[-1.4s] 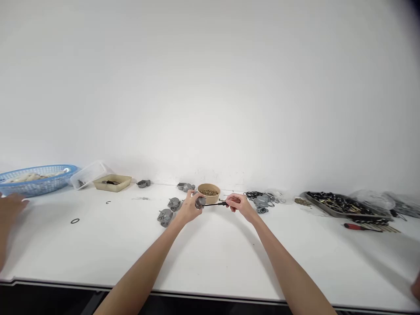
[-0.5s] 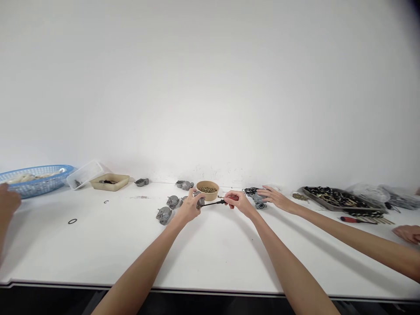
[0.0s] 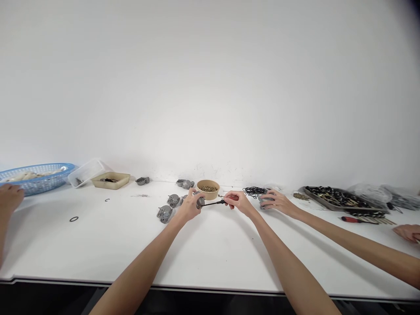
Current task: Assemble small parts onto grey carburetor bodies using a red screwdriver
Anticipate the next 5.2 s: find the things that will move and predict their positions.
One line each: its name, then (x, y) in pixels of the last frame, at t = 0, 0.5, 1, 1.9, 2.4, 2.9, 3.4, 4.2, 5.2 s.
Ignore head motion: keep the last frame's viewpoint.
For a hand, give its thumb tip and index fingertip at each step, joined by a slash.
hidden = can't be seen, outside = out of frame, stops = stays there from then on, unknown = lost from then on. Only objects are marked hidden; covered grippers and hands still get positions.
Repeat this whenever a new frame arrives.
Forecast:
grey carburetor bowl cover: (200, 201) (200, 202) (201, 203) (201, 204) (192, 194) (191, 190) (195, 187) (208, 204) (206, 203)
left hand: (196, 208)/(204, 197) (194, 208)/(204, 198) (195, 209)/(205, 198) (199, 213)/(204, 202) (193, 202)/(195, 191) (193, 196)/(193, 186) (198, 192)/(194, 184) (209, 212)/(210, 198) (207, 213)/(208, 199)
right hand: (224, 198)/(225, 201) (223, 203)/(224, 202) (221, 201)/(222, 202) (223, 200)/(224, 202) (224, 204)/(225, 204) (212, 186)/(212, 191) (201, 188)/(204, 188) (211, 197)/(213, 198) (212, 200)/(210, 201)

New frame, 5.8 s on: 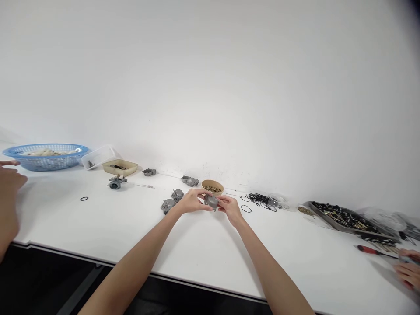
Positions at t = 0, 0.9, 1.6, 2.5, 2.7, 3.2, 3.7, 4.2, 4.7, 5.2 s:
grey carburetor bowl cover: (211, 202) (211, 198) (209, 203) (211, 201) (213, 203) (216, 195) (229, 191) (224, 197) (220, 199) (219, 202)
grey carburetor body: (117, 183) (117, 183) (117, 183) (122, 179) (120, 180) (175, 181) (216, 204) (219, 214) stops
left hand: (212, 210)/(213, 197) (212, 203)/(211, 193) (211, 210)/(214, 198) (131, 179)/(119, 173) (126, 179)/(119, 175) (185, 180)/(179, 170) (221, 211)/(220, 195) (224, 221)/(221, 204) (224, 225)/(222, 212) (222, 228)/(220, 214)
right hand: (215, 199)/(215, 199) (216, 198)/(215, 196) (209, 201)/(209, 197) (209, 207)/(211, 199) (211, 206)/(212, 199) (215, 197)/(217, 191) (226, 192)/(228, 192) (219, 198)/(222, 197) (216, 201)/(219, 198) (214, 204)/(218, 202)

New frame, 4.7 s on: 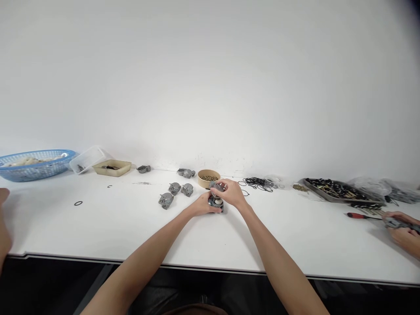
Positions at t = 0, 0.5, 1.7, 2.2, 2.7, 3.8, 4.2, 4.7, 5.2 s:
red-handled screwdriver: (222, 193) (222, 193) (222, 193) (222, 193) (222, 193) (222, 193) (219, 192) (218, 193) (206, 175)
grey carburetor bowl cover: (217, 186) (215, 190) (213, 194) (212, 194) (213, 198) (214, 198) (214, 197) (214, 198) (208, 195)
grey carburetor body: (216, 203) (215, 203) (216, 206) (215, 206) (214, 208) (214, 210) (213, 208) (213, 209) (206, 206)
left hand: (222, 211)/(219, 199) (221, 214)/(218, 201) (215, 211)/(214, 193) (213, 211)/(213, 194) (211, 209)/(217, 195) (216, 209)/(219, 189) (218, 211)/(220, 190) (218, 210)/(220, 191) (210, 207)/(215, 190)
right hand: (212, 189)/(215, 186) (210, 193)/(214, 190) (207, 196)/(215, 194) (209, 192)/(216, 196) (222, 194)/(216, 198) (231, 192)/(230, 188) (232, 196)/(229, 194) (231, 196)/(229, 193) (231, 170)/(231, 165)

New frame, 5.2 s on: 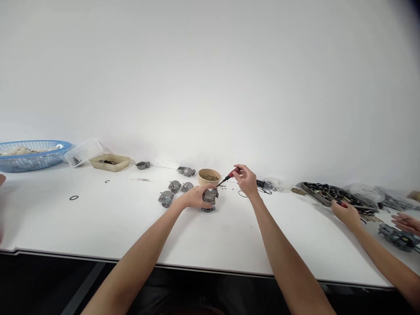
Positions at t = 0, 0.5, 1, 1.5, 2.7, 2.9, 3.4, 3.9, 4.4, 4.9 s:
red-handled screwdriver: (228, 177) (218, 176) (220, 178) (219, 181) stops
right hand: (234, 171)/(234, 166) (223, 164)/(221, 158) (228, 167)/(228, 159) (225, 169)/(224, 162) (222, 171)/(221, 158) (219, 172)/(219, 161) (218, 175)/(216, 161) stops

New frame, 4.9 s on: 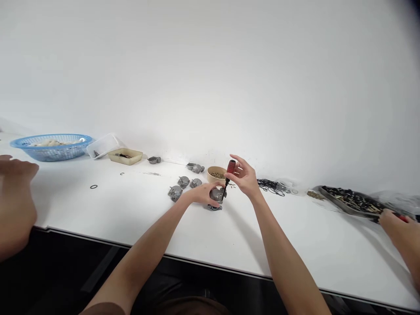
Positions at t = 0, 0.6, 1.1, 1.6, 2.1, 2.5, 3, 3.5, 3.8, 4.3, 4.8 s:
red-handled screwdriver: (228, 179) (227, 181) (227, 181) (231, 181) (230, 180) (229, 181) (227, 179) (227, 179) (228, 179) (241, 177) (234, 178)
left hand: (219, 207)/(226, 188) (219, 208)/(225, 189) (219, 208)/(226, 189) (220, 208)/(224, 189) (220, 208)/(224, 188) (219, 208)/(224, 187) (219, 208)/(225, 188) (219, 208)/(225, 188) (221, 202)/(223, 187) (218, 187)/(218, 186) (209, 188)/(215, 187)
right hand: (225, 174)/(229, 157) (224, 176)/(228, 161) (227, 175)/(228, 161) (230, 171)/(230, 159) (227, 172)/(231, 163) (231, 174)/(229, 159) (231, 172)/(228, 157) (229, 172)/(229, 158) (232, 172)/(230, 159) (245, 167)/(250, 156) (239, 169)/(245, 160)

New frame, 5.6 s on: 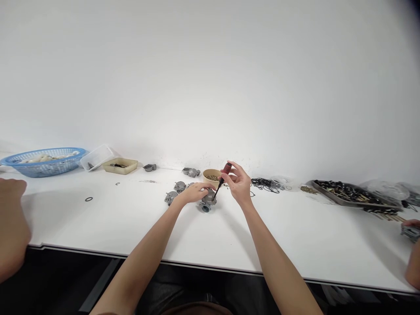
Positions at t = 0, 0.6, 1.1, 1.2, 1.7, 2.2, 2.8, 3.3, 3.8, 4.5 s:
left hand: (205, 191)/(215, 191) (210, 205)/(215, 194) stops

